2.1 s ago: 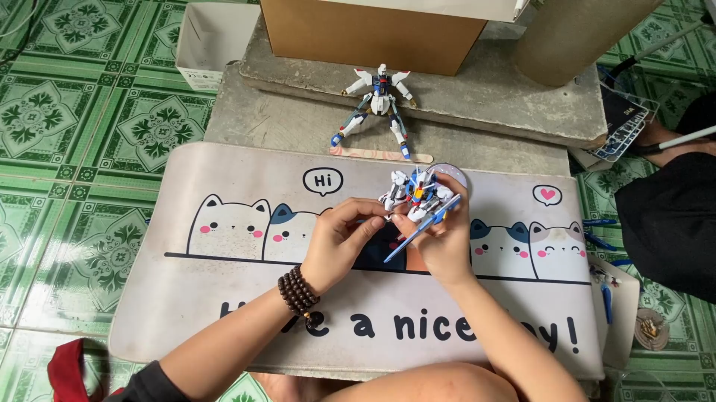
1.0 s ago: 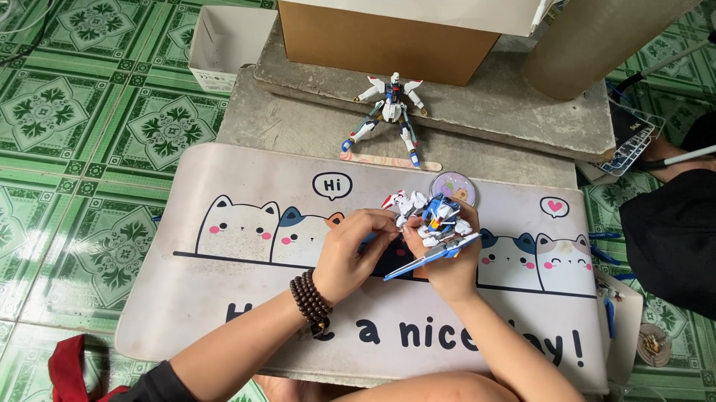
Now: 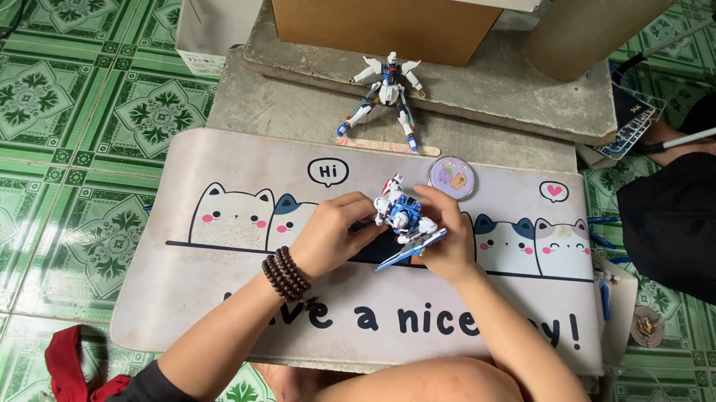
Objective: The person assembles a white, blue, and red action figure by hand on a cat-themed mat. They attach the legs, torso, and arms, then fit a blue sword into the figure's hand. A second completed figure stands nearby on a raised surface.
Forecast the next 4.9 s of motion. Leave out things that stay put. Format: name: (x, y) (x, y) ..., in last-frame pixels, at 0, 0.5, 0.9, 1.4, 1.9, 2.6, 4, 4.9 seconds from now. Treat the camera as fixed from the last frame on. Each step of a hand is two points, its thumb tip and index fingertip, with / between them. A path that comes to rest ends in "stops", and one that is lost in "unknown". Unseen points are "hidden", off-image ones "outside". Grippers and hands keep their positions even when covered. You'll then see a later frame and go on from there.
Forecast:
white, blue and red action figure with blue blade: (403, 217) (412, 211) (417, 207) (419, 207) (427, 204) (424, 195) stops
small white plastic model part: hidden hidden hidden (391, 234) (399, 232) (397, 218) (399, 229) (401, 227)
left hand: (379, 226)/(375, 219) (376, 223)/(378, 226) (381, 222)/(384, 229) (387, 225)/(385, 232) (391, 225)/(395, 228) (390, 222)/(395, 214) (389, 220)/(393, 223) (392, 220)/(396, 223)
right hand: (398, 235)/(419, 185) (407, 225)/(424, 188) (400, 227)/(419, 190) (394, 231)/(406, 200) (398, 222)/(415, 192) (400, 218)/(411, 192) (402, 232)/(404, 190) (404, 228)/(408, 196)

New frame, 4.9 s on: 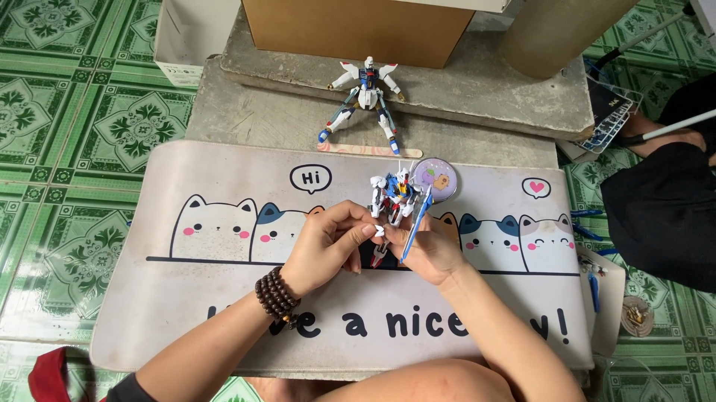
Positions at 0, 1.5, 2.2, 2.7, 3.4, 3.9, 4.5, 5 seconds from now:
small white plastic model part: (379, 231) (381, 231) (379, 234) (380, 226) (378, 220) (367, 215) (378, 224) (374, 227)
left hand: (370, 225)/(374, 227) (370, 226)/(374, 227) (370, 229)/(374, 231) (372, 226)/(378, 226) (367, 227)/(373, 220) (359, 219)/(364, 213) (370, 226)/(366, 224) (364, 225)/(370, 226)
right hand: (385, 232)/(388, 199) (384, 230)/(379, 199) (382, 236)/(381, 195) (380, 226)/(379, 199) (382, 217)/(385, 205) (386, 218)/(384, 202) (386, 224)/(392, 186) (382, 225)/(380, 194)

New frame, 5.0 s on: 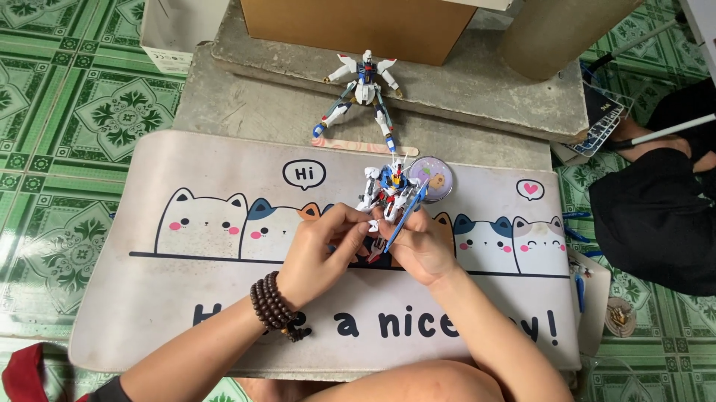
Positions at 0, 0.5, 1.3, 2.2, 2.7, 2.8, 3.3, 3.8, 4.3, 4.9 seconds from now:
white, blue and red action figure with blue blade: (393, 194) (397, 192) (401, 191) (404, 201) (411, 206) (412, 205) (407, 206) (405, 207) (401, 215) (413, 207)
small white plastic model part: (373, 226) (377, 223) (383, 223) (379, 233) (378, 238) (379, 238) (378, 238) (379, 243) (378, 255) (381, 242)
left hand: (362, 223)/(368, 225) (371, 229)/(375, 218) (371, 225)/(384, 215) (376, 241)/(373, 228) (376, 246)/(372, 238) (373, 245)/(375, 238) (365, 231)/(372, 233) (369, 236)/(370, 241) (372, 253)/(367, 259) (369, 247)/(382, 247)
right hand: (379, 224)/(378, 192) (384, 222)/(383, 197) (386, 223)/(386, 197) (385, 227)/(390, 186) (386, 229)/(396, 205) (388, 233)/(401, 201) (386, 235)/(393, 197) (387, 238)/(394, 208) (379, 253)/(387, 220) (381, 233)/(392, 221)

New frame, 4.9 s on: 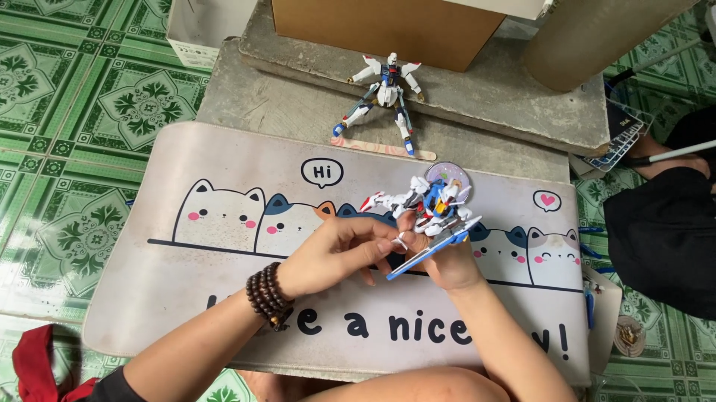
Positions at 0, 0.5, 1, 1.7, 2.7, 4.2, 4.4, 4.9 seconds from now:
white, blue and red action figure with blue blade: (432, 209) (427, 212) (411, 190) (409, 194) (390, 210) (392, 211) (388, 219) (384, 228)
small white plastic model part: (401, 241) (392, 231) (388, 225) hidden hidden hidden hidden hidden
left hand: (389, 246)/(400, 247) (397, 247)/(395, 231) (381, 229)/(385, 234) (376, 219)/(388, 222) (373, 212)/(365, 240) (375, 220)/(374, 237) (378, 228)/(368, 247) (370, 236)/(369, 236)
right hand: (398, 233)/(410, 222) (402, 231)/(439, 177) (404, 223)/(411, 191) (411, 209)/(402, 203) (403, 233)/(401, 206) (436, 223)/(399, 175) (397, 233)/(396, 191) (387, 242)/(389, 210)

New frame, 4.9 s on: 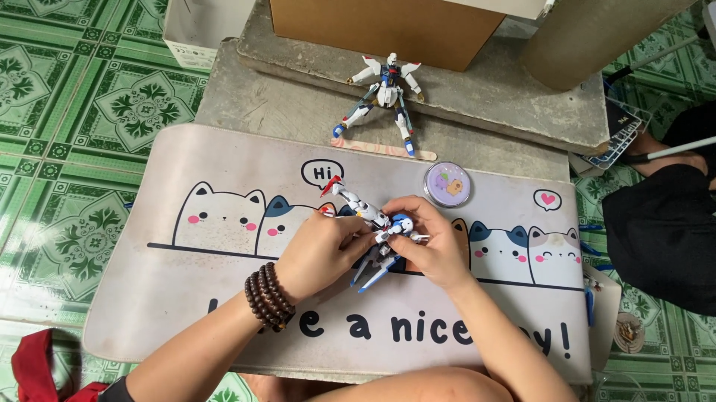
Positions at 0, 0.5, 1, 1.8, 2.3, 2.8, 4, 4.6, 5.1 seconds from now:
white, blue and red action figure with blue blade: (383, 229) (396, 228) (400, 231) (389, 230) (395, 234) (397, 231) (396, 226) (395, 225) (391, 234)
left hand: (369, 237)/(368, 237) (377, 240)/(382, 233) (379, 245)/(384, 237) (378, 239)/(373, 239) (382, 245)/(376, 245) (383, 244)/(381, 242) (372, 230)/(365, 194) (380, 221)/(385, 217) (380, 243)/(377, 227)
right hand: (386, 243)/(388, 211) (393, 245)/(416, 217) (397, 244)/(416, 221) (391, 243)/(408, 221) (393, 242)/(413, 226) (396, 243)/(417, 228) (398, 242)/(416, 215) (404, 231)/(409, 196) (396, 246)/(399, 215)

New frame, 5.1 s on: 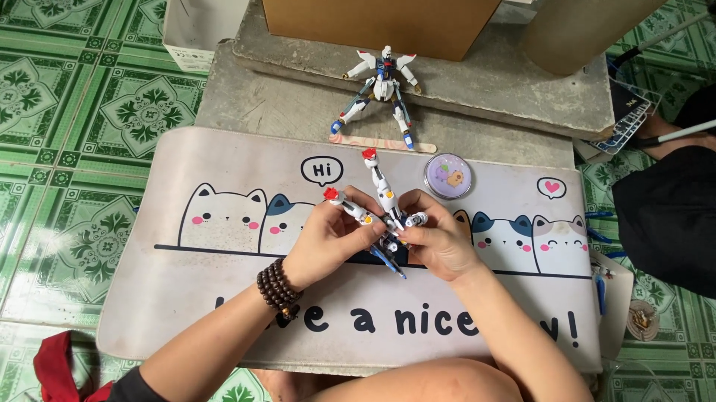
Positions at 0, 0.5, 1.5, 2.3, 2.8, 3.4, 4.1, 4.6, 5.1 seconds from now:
left hand: (381, 233)/(377, 218) (389, 233)/(379, 216) (384, 232)/(378, 217) (385, 243)/(374, 230) (383, 245)/(368, 234) (387, 226)/(384, 213) (387, 223)/(381, 215) (390, 226)/(384, 214) (387, 240)/(380, 221)
right hand: (397, 236)/(399, 206) (392, 246)/(406, 217) (395, 233)/(405, 209) (390, 247)/(394, 219) (390, 251)/(392, 226) (394, 223)/(394, 213) (394, 231)/(393, 215) (394, 234)/(392, 212) (392, 239)/(399, 216)

